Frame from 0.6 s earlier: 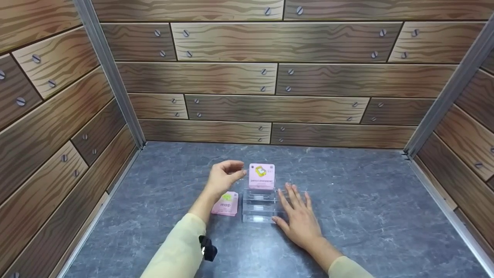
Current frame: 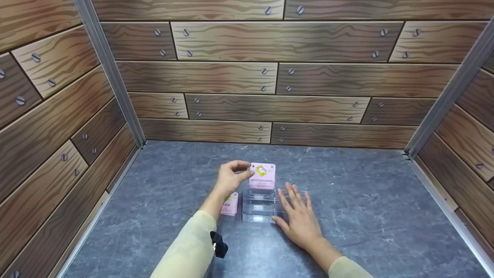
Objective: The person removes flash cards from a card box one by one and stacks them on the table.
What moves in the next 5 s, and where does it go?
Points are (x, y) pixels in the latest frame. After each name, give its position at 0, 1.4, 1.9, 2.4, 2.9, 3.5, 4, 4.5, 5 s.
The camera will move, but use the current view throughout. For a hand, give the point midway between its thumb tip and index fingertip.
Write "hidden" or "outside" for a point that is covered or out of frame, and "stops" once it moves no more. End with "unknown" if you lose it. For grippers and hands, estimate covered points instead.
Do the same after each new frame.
pink flash card with yellow picture: (262, 176) (262, 176) (262, 173) (261, 163) (256, 160) (248, 163) (239, 168) (229, 171) (226, 174)
left hand: (259, 172) (263, 175) (263, 171) (260, 165) (254, 162) (247, 165) (238, 170) (228, 172) (225, 175)

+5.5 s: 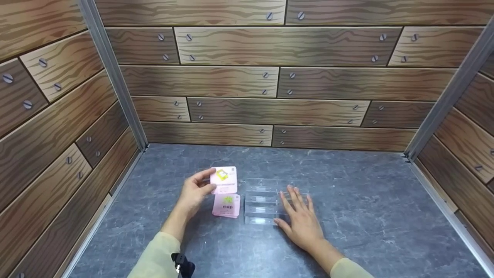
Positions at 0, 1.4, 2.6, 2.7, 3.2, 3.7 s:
pink flash card with yellow picture: (224, 180) (225, 198) (228, 202) stops
left hand: (223, 181) (225, 197) (228, 201) stops

